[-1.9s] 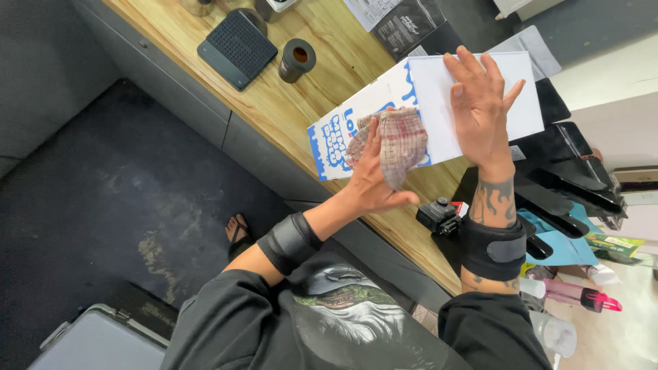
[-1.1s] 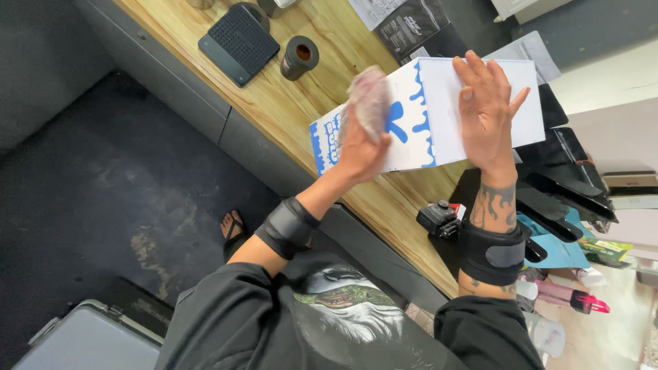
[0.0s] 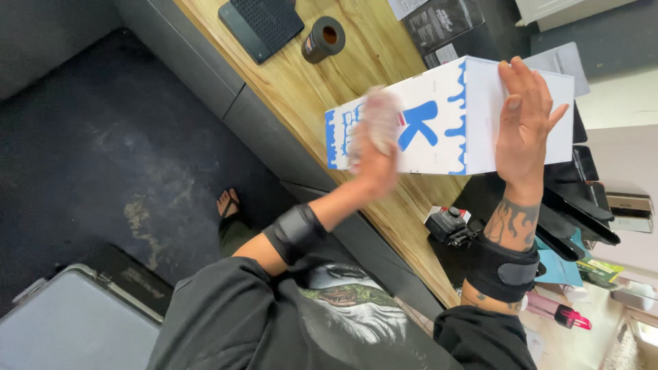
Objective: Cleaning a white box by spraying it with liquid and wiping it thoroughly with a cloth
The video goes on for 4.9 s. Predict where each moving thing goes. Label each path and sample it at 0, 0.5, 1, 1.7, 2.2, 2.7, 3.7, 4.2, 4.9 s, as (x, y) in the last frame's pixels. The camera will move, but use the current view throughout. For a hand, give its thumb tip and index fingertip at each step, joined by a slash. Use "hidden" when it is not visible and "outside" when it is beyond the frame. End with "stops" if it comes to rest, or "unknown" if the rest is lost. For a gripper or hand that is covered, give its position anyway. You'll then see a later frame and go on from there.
checked cleaning cloth: (377, 123) (343, 111) (335, 140) (346, 129) (324, 145) (336, 131) (332, 119) (333, 118) (417, 139)
white box with blue Lokoz print: (452, 117) (461, 116) (463, 118) (461, 117) (462, 114) (462, 113) (465, 117) stops
left hand: (394, 138)/(381, 101) (353, 109)/(346, 97) (342, 147)/(342, 124) (358, 149)/(357, 119) (337, 148)/(341, 159) (346, 134)/(338, 148) (339, 115)/(353, 110) (348, 110)/(353, 108) (420, 200)/(438, 143)
right hand: (515, 96)/(498, 68) (523, 100)/(506, 69) (527, 98)/(512, 70) (528, 102)/(513, 74) (530, 102)/(515, 73) (527, 98)/(523, 71) (526, 105)/(520, 75) (531, 104)/(527, 76) (517, 99)/(503, 75)

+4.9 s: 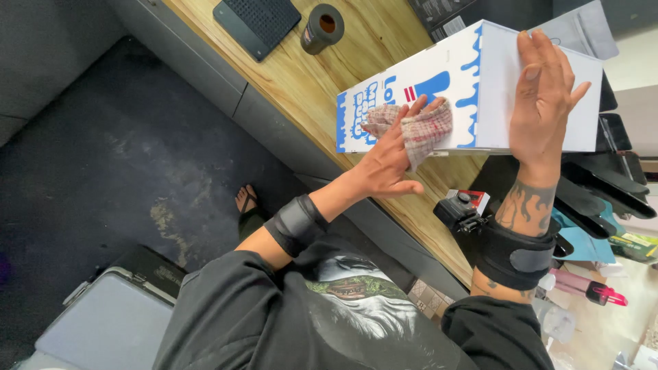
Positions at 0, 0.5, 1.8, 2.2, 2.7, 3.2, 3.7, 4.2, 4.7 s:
checked cleaning cloth: (416, 125) (413, 122) (412, 118) (326, 85) (335, 105) (335, 105) (335, 105) (336, 103) (416, 55)
white box with blue Lokoz print: (471, 95) (472, 90) (472, 91) (470, 93) (476, 106) (477, 113) (476, 111) (474, 102) (473, 99)
left hand: (424, 190)/(443, 125) (430, 178)/(439, 122) (432, 140)/(437, 118) (351, 110)/(331, 82) (441, 162)/(437, 130) (439, 163)/(436, 138) (429, 160)/(421, 144) (333, 105)/(328, 92) (412, 105)/(412, 68)
right hand: (531, 70)/(515, 41) (534, 69)/(522, 39) (534, 67)/(524, 37) (530, 73)/(520, 42) (530, 83)/(522, 49) (522, 87)/(513, 63) (523, 87)/(518, 56) (513, 83)/(504, 55) (517, 77)/(509, 50)

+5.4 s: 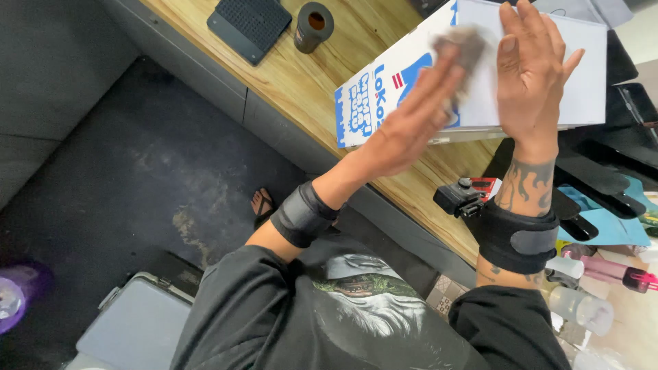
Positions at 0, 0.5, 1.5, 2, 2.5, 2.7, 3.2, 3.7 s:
checked cleaning cloth: (459, 57) (356, 71) (391, 108) (423, 102) (373, 78) (441, 30) (362, 78) (338, 92)
left hand: (441, 110)/(449, 67) (377, 75)/(358, 72) (382, 125)/(393, 101) (408, 124)/(428, 92) (377, 92)/(378, 63) (428, 76)/(445, 16) (365, 98)/(368, 66) (341, 98)/(337, 76)
right hand: (502, 42)/(498, 16) (500, 48)/(496, 16) (503, 38)/(501, 7) (505, 39)/(507, 7) (507, 38)/(506, 6) (507, 36)/(506, 3) stops

